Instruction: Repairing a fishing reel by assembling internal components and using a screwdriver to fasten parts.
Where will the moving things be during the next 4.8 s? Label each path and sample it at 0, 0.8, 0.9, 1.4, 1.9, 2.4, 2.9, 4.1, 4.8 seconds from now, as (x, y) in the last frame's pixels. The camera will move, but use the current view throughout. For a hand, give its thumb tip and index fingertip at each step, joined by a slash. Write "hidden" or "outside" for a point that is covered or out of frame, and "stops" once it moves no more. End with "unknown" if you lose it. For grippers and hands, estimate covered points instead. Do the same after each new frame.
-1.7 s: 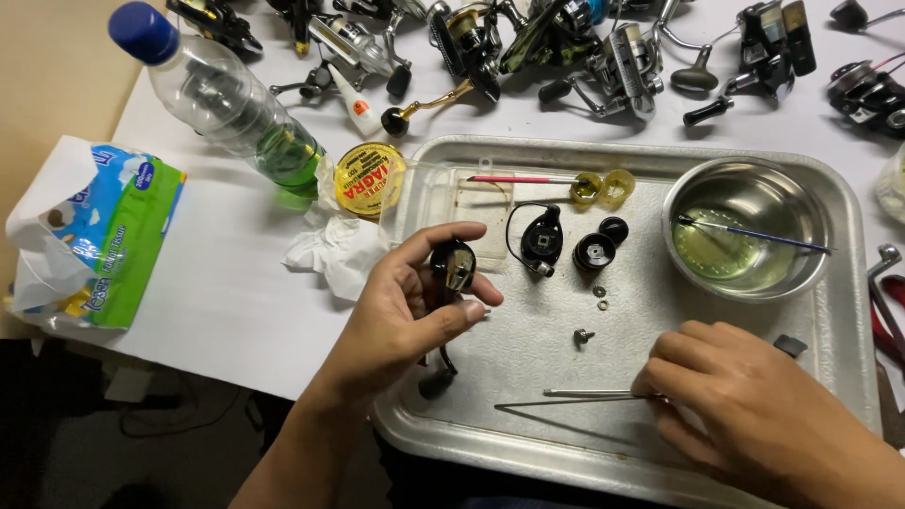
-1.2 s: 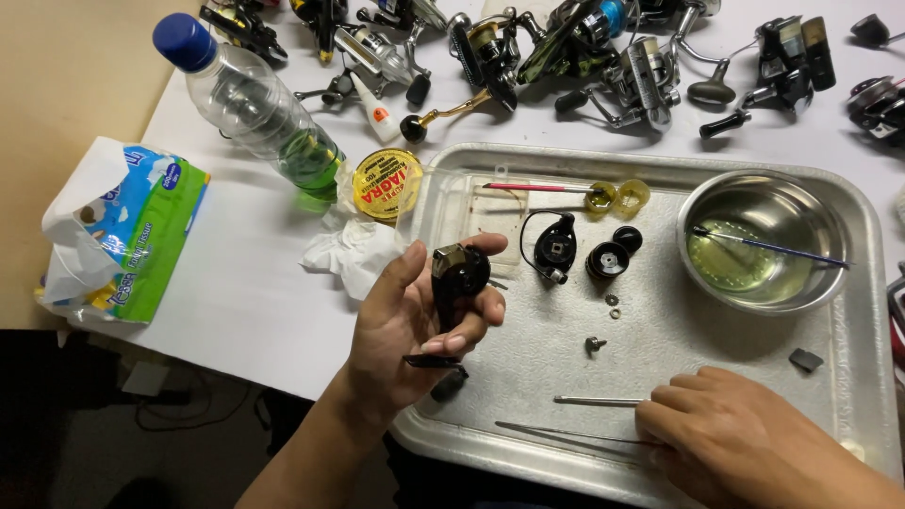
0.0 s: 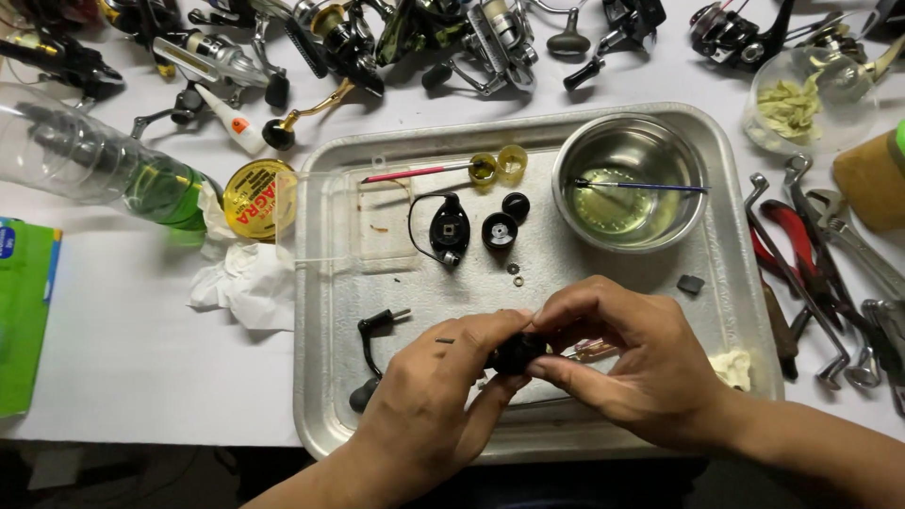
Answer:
black fishing reel body: (515, 352) (277, 304) (259, 311) (281, 329) (325, 323) (445, 312) (463, 332) stops
left hand: (521, 373)/(522, 321) (295, 329)/(262, 271) (273, 335)/(241, 277) (270, 348)/(283, 290) (319, 343)/(323, 282) (440, 347)/(436, 278) (447, 346)/(457, 297) (444, 346)/(442, 313) (468, 369)/(446, 311)
right hand: (534, 370)/(541, 331) (527, 335)/(530, 321) (507, 328)/(510, 317) (349, 291)/(314, 289) (376, 326)/(376, 315) (483, 326)/(479, 311) (496, 345)/(495, 318) (501, 329)/(497, 317) (492, 335)/(491, 320)

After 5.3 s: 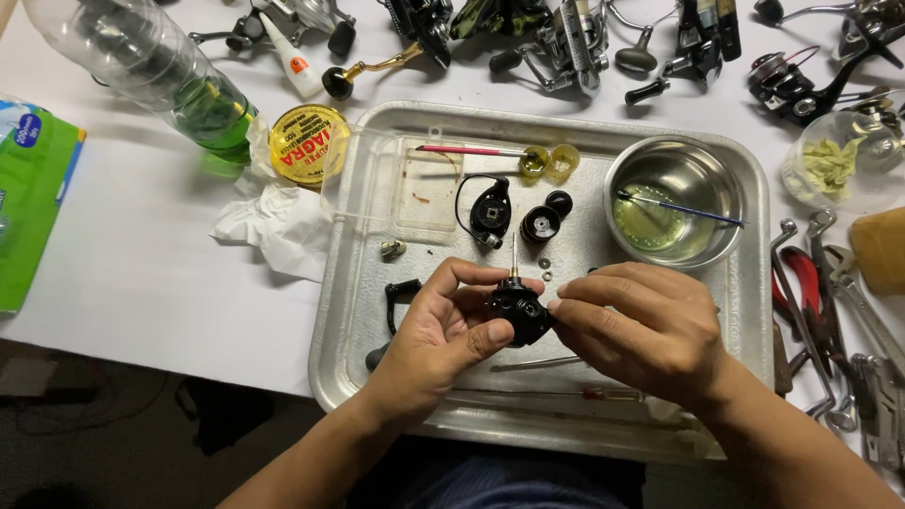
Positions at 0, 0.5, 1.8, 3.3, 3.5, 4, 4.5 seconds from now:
black fishing reel body: (520, 314) (519, 314) (431, 268) (446, 273) (446, 275) (459, 268) (452, 262)
red-handled screwdriver: (552, 362) (552, 362) (588, 351) (611, 324) (611, 325) (597, 318) (578, 309)
left hand: (506, 330)/(505, 285) (508, 326)/(503, 282) (406, 276)/(405, 242) (426, 286)/(432, 251) (430, 288)/(436, 252) (455, 297)/(446, 255) (454, 288)/(442, 249)
right hand: (558, 319)/(556, 310) (555, 318)/(553, 310) (616, 345)/(630, 342) (639, 344)/(622, 317) (636, 343)/(619, 315) (611, 336)/(608, 311) (584, 325)/(610, 318)

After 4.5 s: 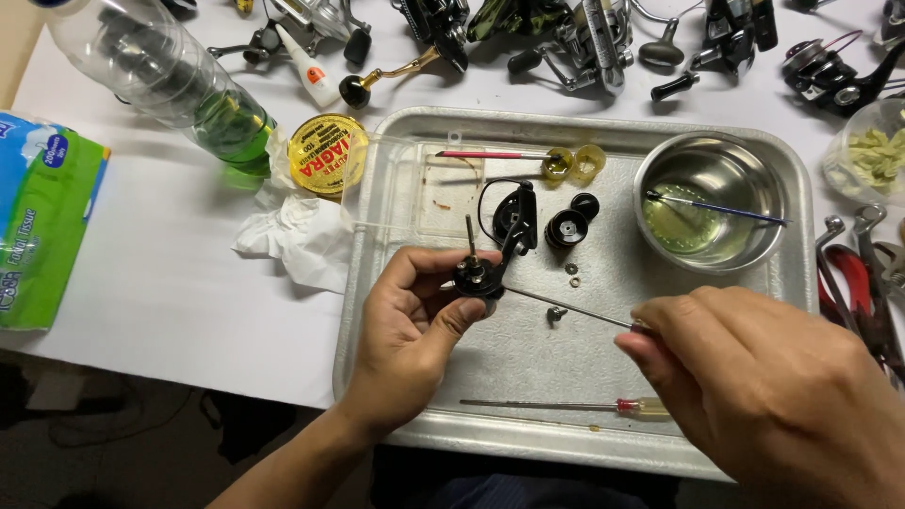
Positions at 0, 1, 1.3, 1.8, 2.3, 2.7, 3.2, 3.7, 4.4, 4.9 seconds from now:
black fishing reel body: (481, 276) (467, 257) (470, 254) (466, 248) (464, 246) (460, 246) stops
red-handled screwdriver: (615, 322) (566, 279) (563, 284) (602, 266) (605, 256) (586, 260) (591, 261) (604, 259) (594, 261) (609, 260)
left hand: (484, 303)/(470, 263) (473, 281)/(457, 245) (467, 274)/(458, 245) (463, 272)/(452, 236) (464, 270)/(446, 238) (460, 269)/(443, 237) stops
right hand: (627, 343)/(654, 334) (614, 309)/(597, 276) (644, 299)/(600, 280) (605, 283)/(645, 272) (604, 266)/(640, 254) (599, 272)/(625, 251) (617, 261)/(643, 262) (604, 280)/(640, 247) (615, 269)/(639, 259) (606, 288)/(632, 261)

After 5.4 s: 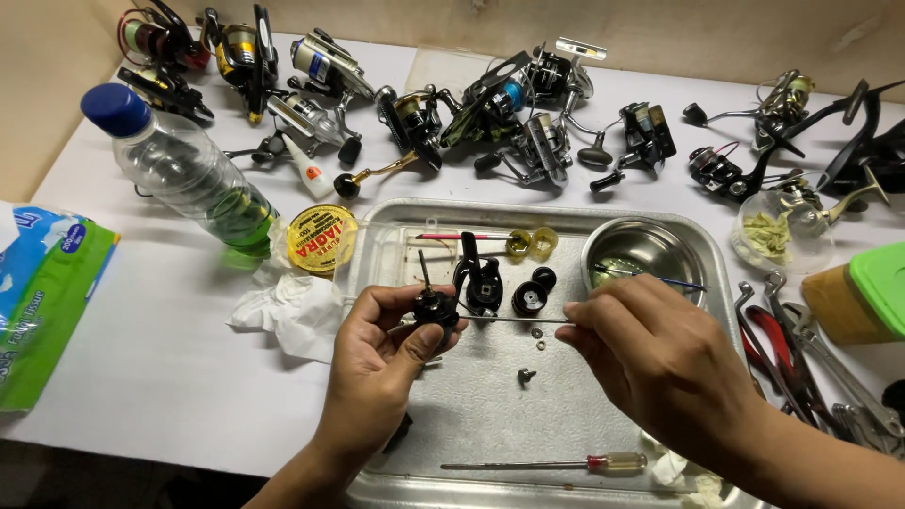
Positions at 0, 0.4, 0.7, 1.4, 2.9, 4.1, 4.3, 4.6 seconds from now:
black fishing reel body: (437, 311) (434, 305) (434, 306) (434, 304) (441, 315) (371, 304) stops
red-handled screwdriver: (552, 320) (544, 318) (548, 318) (528, 314) (549, 442) stops
left hand: (436, 329)/(425, 299) (432, 325)/(420, 295) (432, 325)/(421, 295) (435, 324)/(421, 295) (431, 325)/(424, 298) (360, 313)/(347, 290) (357, 313)/(350, 290) (354, 306)/(355, 285)
right hand: (562, 331)/(582, 319) (568, 326)/(578, 324) (563, 323)/(573, 313) (540, 302)/(553, 313) (468, 329)/(474, 315) (450, 310)/(464, 311) (447, 312)/(460, 316) (450, 307)/(451, 301)

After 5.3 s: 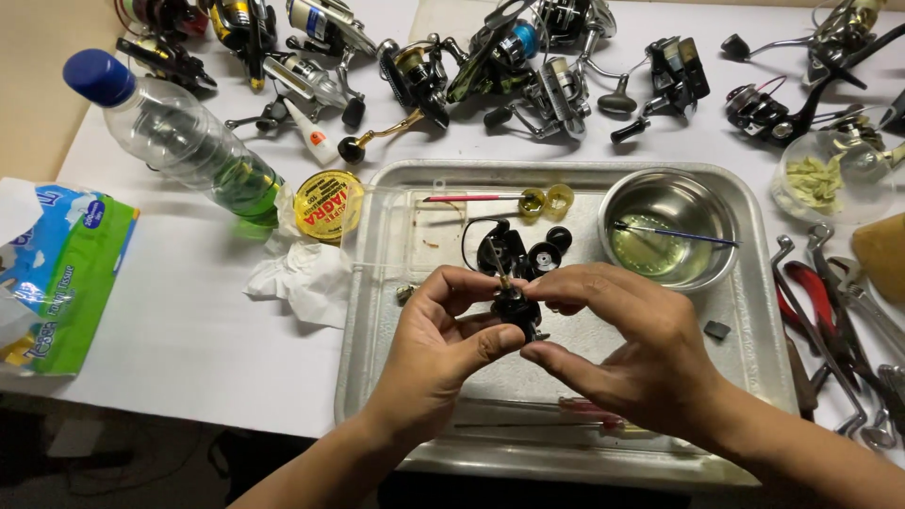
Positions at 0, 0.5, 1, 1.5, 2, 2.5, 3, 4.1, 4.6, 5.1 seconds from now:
black fishing reel body: (516, 307) (536, 298) (534, 289) (478, 263) (491, 281) (497, 294) (496, 291) (482, 283) (469, 270) (533, 321)
red-handled screwdriver: (563, 404) (563, 404) (563, 404) (545, 408) (544, 414) (658, 349) (626, 332) (571, 326) (605, 331) (581, 394)
left hand: (517, 335)/(495, 293) (543, 328)/(514, 282) (531, 314)/(517, 274) (472, 283)/(461, 229) (495, 304)/(478, 253) (511, 323)/(496, 266) (527, 323)/(498, 274) (509, 306)/(482, 261) (485, 293)/(450, 253) (551, 355)/(511, 291)
right hand: (523, 348)/(528, 293) (547, 334)/(556, 290) (551, 324)/(567, 291) (564, 401)/(565, 388) (580, 419)/(579, 407) (712, 337)/(678, 345) (642, 341)/(639, 333) (601, 347)/(584, 331) (629, 338)/(625, 344) (597, 394)/(611, 392)

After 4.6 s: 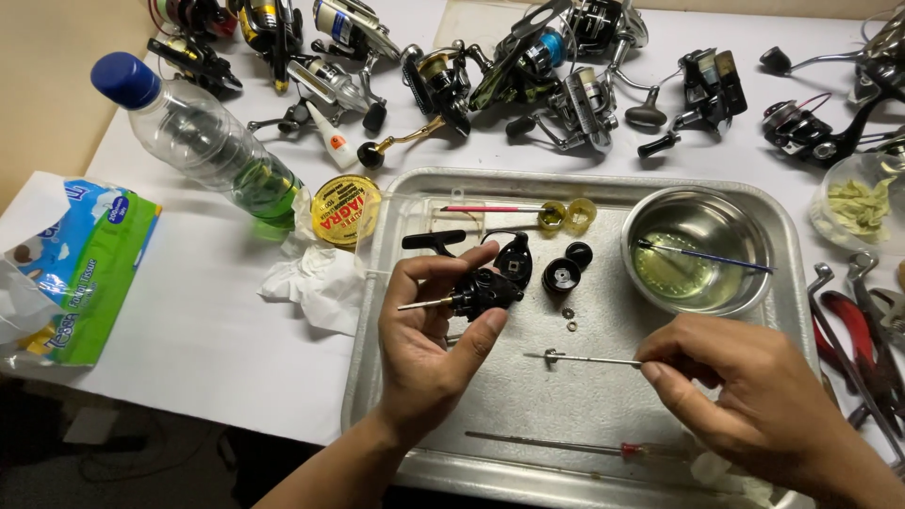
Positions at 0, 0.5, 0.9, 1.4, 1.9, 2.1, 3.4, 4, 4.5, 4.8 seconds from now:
black fishing reel body: (484, 291) (549, 349) (572, 379) (584, 390) (585, 383) (587, 383) (573, 338) (565, 330) (563, 327) (559, 321)
red-handled screwdriver: (625, 362) (595, 424) (647, 415) stops
black reel side cover: hidden hidden (580, 377) (591, 393) (593, 387) (595, 387) (648, 346) (631, 355) (621, 352) (621, 357)
left hand: (499, 316)/(465, 273) (567, 385)/(527, 316) (580, 423)/(565, 323) (591, 431)/(573, 319) (596, 425)/(560, 311) (599, 432)/(556, 309) (560, 363)/(526, 285) (553, 357)/(520, 280) (550, 350)/(519, 280) (547, 343)/(513, 278)
right hand: (650, 369)/(645, 374) (612, 422)/(626, 421) (609, 424)/(613, 367) (593, 413)/(593, 374) (598, 403)/(595, 368) (607, 403)/(604, 373) (641, 379)/(642, 322) (625, 393)/(645, 327) (619, 392)/(623, 326) (623, 394)/(631, 327)

